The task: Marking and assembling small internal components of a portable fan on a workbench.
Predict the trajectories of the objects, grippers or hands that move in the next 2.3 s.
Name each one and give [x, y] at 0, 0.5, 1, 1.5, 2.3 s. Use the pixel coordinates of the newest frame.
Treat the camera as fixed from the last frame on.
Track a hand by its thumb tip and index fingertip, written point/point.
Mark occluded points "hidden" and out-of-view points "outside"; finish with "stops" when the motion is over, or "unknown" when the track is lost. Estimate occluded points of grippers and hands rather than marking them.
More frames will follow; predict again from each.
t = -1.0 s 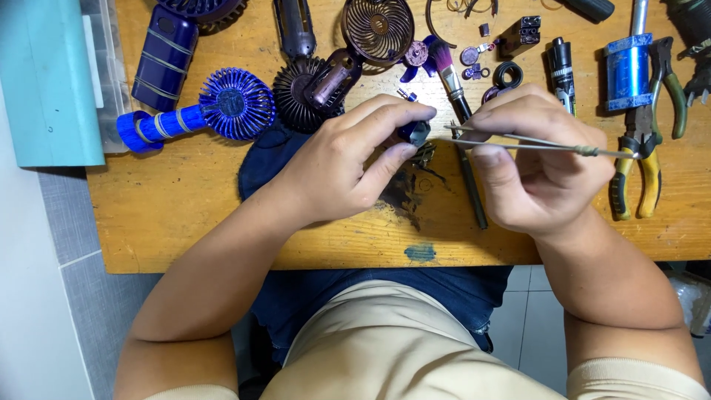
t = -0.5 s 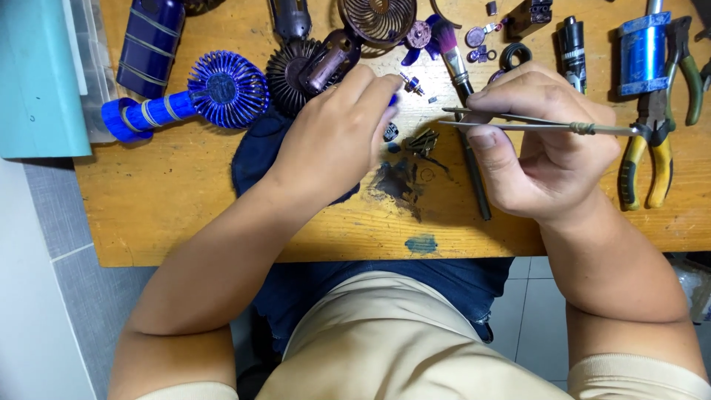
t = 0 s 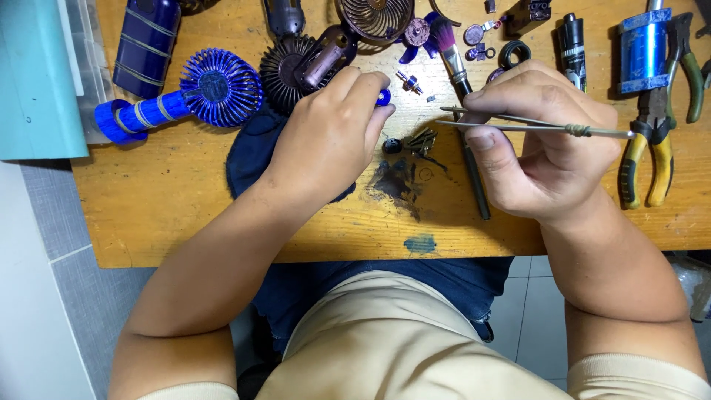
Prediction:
metal tweezers: [533, 126] [532, 123] [498, 155] [490, 161] [468, 162]
small blue-purple motor housing: [382, 98] [380, 108] [403, 102] [402, 112] [407, 114]
left hand: [389, 109]/[383, 88] [387, 119]/[368, 115] [390, 89]/[413, 96] [389, 99]/[420, 103] [398, 104]/[421, 108]
right hand: [475, 124]/[474, 97] [475, 124]/[473, 97] [449, 143]/[457, 122] [436, 159]/[437, 131] [423, 155]/[420, 127]

